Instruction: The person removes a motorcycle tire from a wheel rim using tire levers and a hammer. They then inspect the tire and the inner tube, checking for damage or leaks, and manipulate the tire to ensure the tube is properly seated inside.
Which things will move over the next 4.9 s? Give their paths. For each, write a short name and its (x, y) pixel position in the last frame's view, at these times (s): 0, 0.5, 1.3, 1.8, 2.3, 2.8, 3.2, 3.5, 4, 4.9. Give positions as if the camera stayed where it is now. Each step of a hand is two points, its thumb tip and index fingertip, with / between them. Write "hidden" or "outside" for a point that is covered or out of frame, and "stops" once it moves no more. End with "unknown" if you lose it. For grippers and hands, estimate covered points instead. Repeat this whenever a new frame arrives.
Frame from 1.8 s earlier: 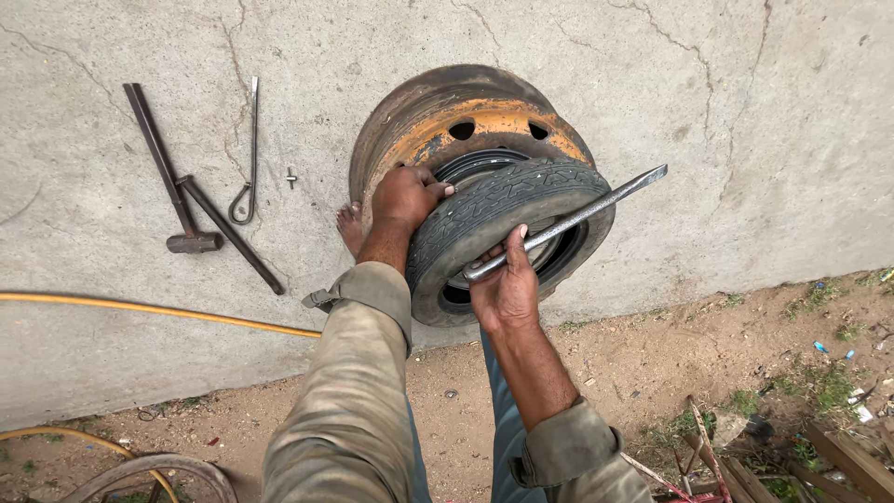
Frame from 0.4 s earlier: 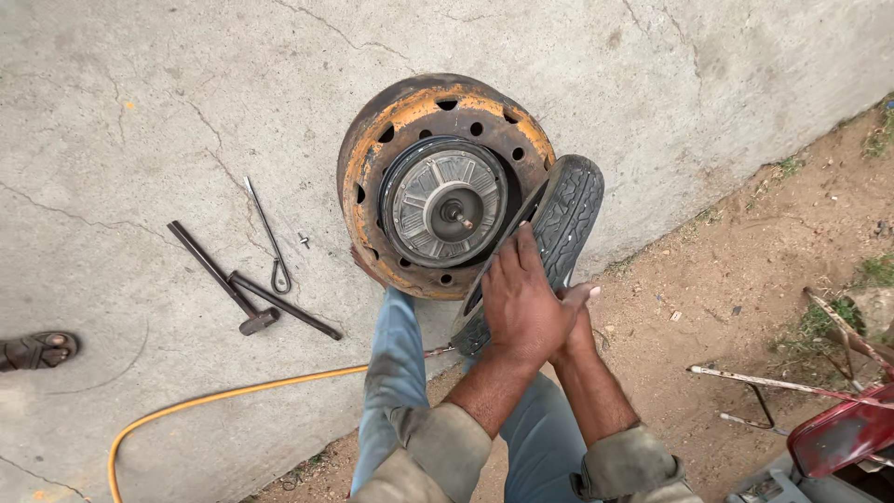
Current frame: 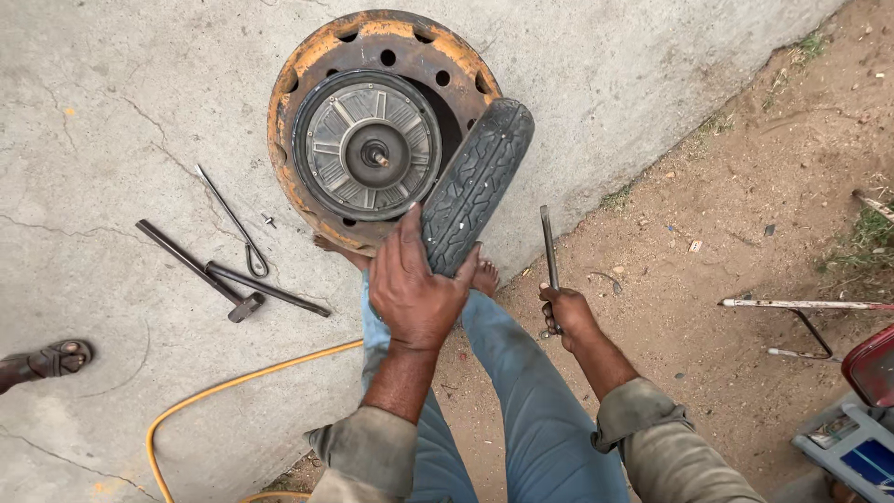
black motorcycle tire: (472, 189) (488, 230) (474, 263) (480, 284) (418, 242) (168, 359) (116, 404) (157, 336) (221, 286) (213, 329)
steel tire lever: (549, 265) (550, 324) hidden hidden (480, 277) hidden hidden hidden hidden hidden
left hand: (475, 249)/(413, 205) (472, 283)/(422, 243) (445, 314)/(398, 279) (445, 372)/(384, 323) (245, 328)/(278, 253) (6, 488)/(48, 402) outside/(90, 443) (84, 448)/(105, 381) (152, 342)/(177, 327) (216, 369)/(163, 354)
right hand: (543, 292)/(542, 304) (548, 353)/(548, 361) (548, 222)/(550, 214) (607, 192)/(554, 181) (600, 151)/(568, 138) (259, 244)/(239, 245) (161, 314)/(144, 287) (210, 249)/(194, 236) (240, 205)/(249, 209) (258, 312)/(218, 276)

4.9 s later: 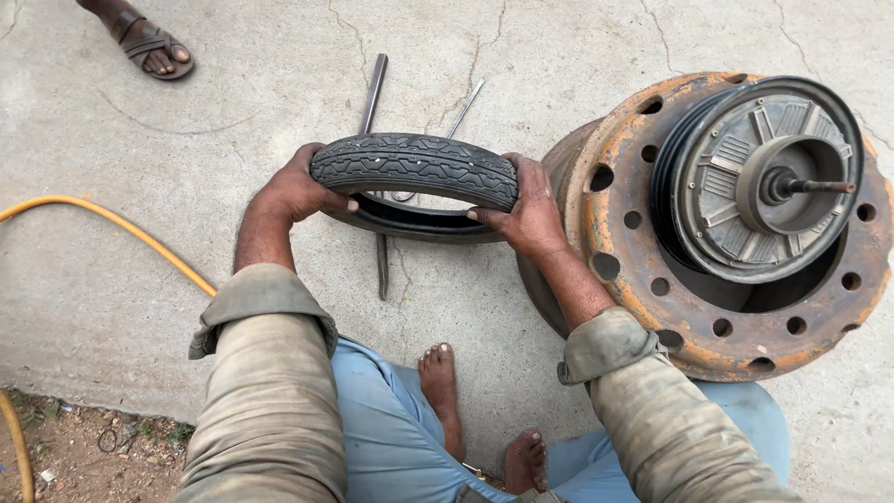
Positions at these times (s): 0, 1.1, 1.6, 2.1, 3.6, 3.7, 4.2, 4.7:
black motorcycle tire: (415, 184) (739, 301) (787, 334) (846, 314) (731, 355) (745, 332) (688, 388) (700, 357)
left hand: (353, 214)/(331, 154) (628, 259)/(612, 247) (638, 283)/(633, 268) (660, 285)/(632, 261) (605, 313)/(604, 296) (622, 298)/(616, 295) (647, 271)/(636, 274) (657, 272)/(642, 262)
right hand: (470, 216)/(506, 155) outside outside outside (738, 325)/(755, 296) (727, 314)/(742, 284) (688, 330)/(691, 297) (691, 326)/(694, 296)

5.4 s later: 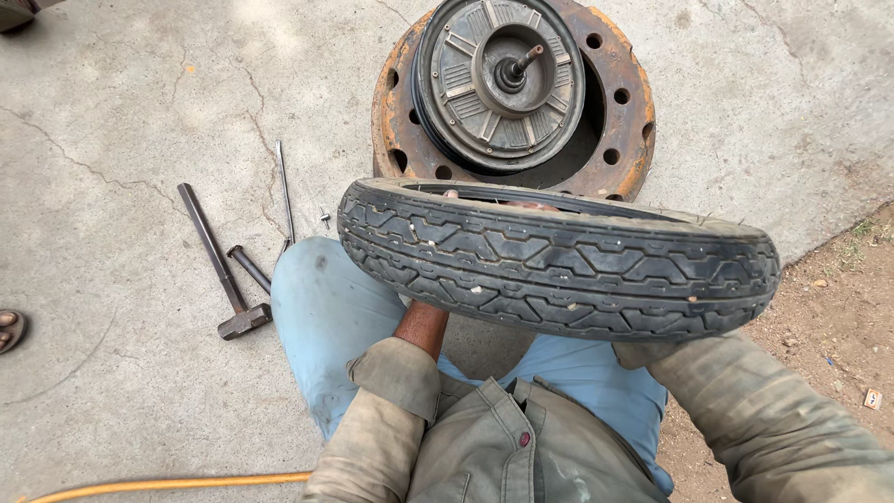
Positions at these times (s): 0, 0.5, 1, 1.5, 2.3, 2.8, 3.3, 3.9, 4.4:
black motorcycle tire: (556, 260) (558, 190) (543, 246) (577, 186) (554, 207) (582, 220) (520, 286) (569, 225) (596, 183)
left hand: (473, 225)/(449, 211) (437, 193)/(385, 192) (432, 205)/(377, 193) (447, 237)/(432, 228) (437, 250)/(430, 239) (433, 211)/(374, 203) (469, 238)/(443, 215) (458, 262)/(454, 244) (469, 234)/(452, 222)
right hand: (507, 225)/(501, 208) (558, 212)/(553, 200) (523, 215)/(523, 203) (515, 208)/(519, 196) (514, 205)/(523, 190) (533, 217)/(541, 187) (537, 217)/(561, 200) (528, 205)/(544, 190) (526, 196)/(535, 177)

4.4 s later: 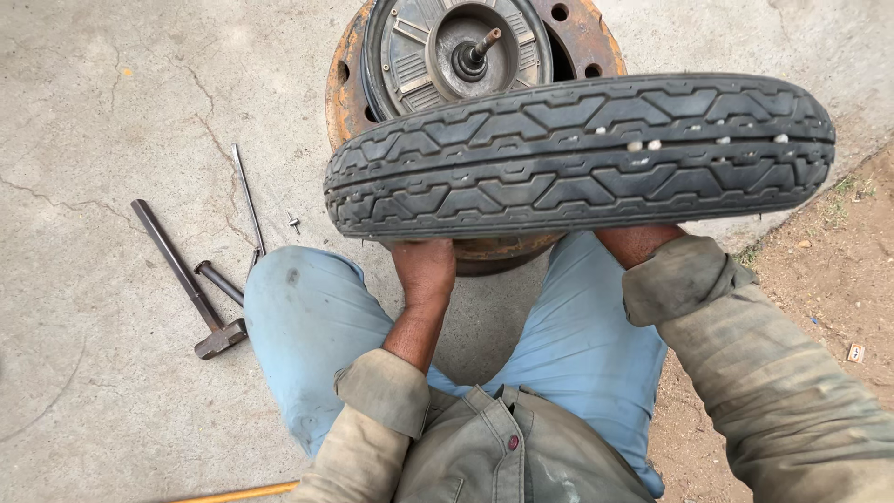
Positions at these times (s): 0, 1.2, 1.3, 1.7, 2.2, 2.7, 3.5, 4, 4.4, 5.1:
black motorcycle tire: (578, 156) (502, 143) (505, 149) (507, 207) (512, 235) (530, 133) (510, 200) (517, 177) (542, 145) (528, 209)
left hand: (450, 221)/(431, 211) (392, 205)/(384, 209) (397, 212)/(389, 212) (399, 258)/(390, 239) (413, 260)/(400, 237) (399, 213)/(351, 206) (418, 235)/(393, 218) (419, 234)/(398, 216) (416, 208)/(362, 200) (423, 231)/(407, 217)
right hand: (506, 177)/(514, 155) (475, 197)/(483, 170) (468, 184)/(476, 155) (506, 203)/(514, 170) (489, 190)/(495, 156) (487, 193)/(493, 152) (524, 188)/(532, 154) (505, 175)/(511, 144) (493, 200)/(511, 158) (505, 197)/(508, 164)

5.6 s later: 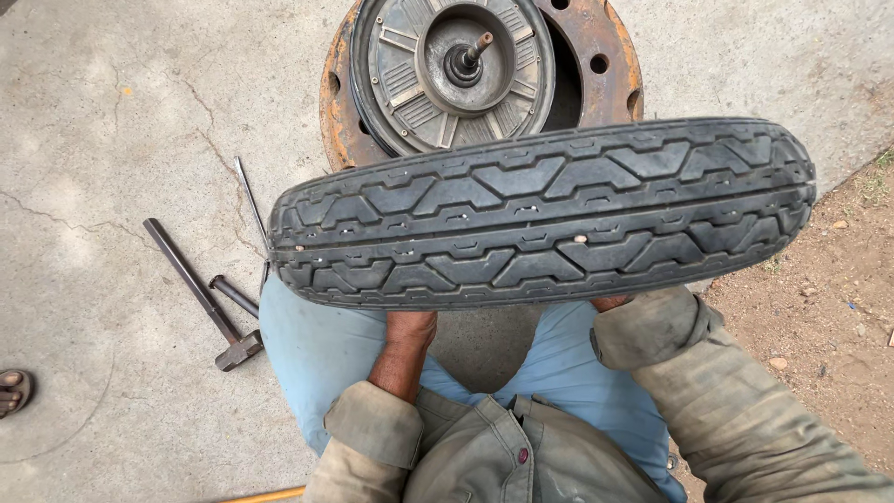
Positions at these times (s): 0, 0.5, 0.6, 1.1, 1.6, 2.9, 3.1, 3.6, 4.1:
black motorcycle tire: (541, 214) (550, 257) (555, 242) (581, 257) (581, 201) (549, 231) (547, 234) (549, 226) (557, 194)
left hand: (438, 275)/(428, 253) (447, 268)/(438, 246) (447, 265)/(440, 243) (449, 257)/(439, 237) (449, 250)/(438, 235) (418, 269)/(416, 248) (427, 272)/(421, 251) (438, 274)/(429, 253) (446, 254)/(436, 236)
right hand: (530, 211)/(539, 180) (515, 210)/(526, 182) (518, 204)/(529, 172) (494, 190)/(505, 155) (494, 209)/(502, 172) (506, 233)/(513, 198) (509, 238)/(516, 202) (506, 241)/(513, 204) (490, 217)/(491, 183)

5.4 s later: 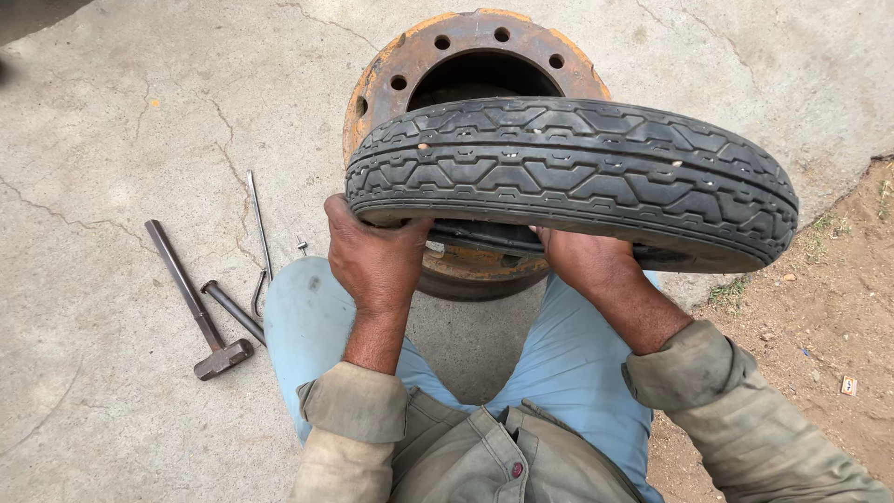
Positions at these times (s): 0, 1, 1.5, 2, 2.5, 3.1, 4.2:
black motorcycle tire: (570, 183) (542, 251) (561, 253) (557, 144) (502, 149) (536, 268) (531, 291)
left hand: (432, 208)/(366, 208) (435, 276)/(430, 258) (442, 286)/(442, 276) (450, 223)/(394, 208) (382, 210)/(304, 212) (432, 261)/(418, 245) (416, 297)/(413, 284)
right hand: (542, 224)/(555, 211) (537, 215)/(543, 198) (524, 199)/(534, 179) (511, 206)/(537, 188) (493, 215)/(528, 211) (514, 216)/(525, 202) (494, 214)/(531, 203)

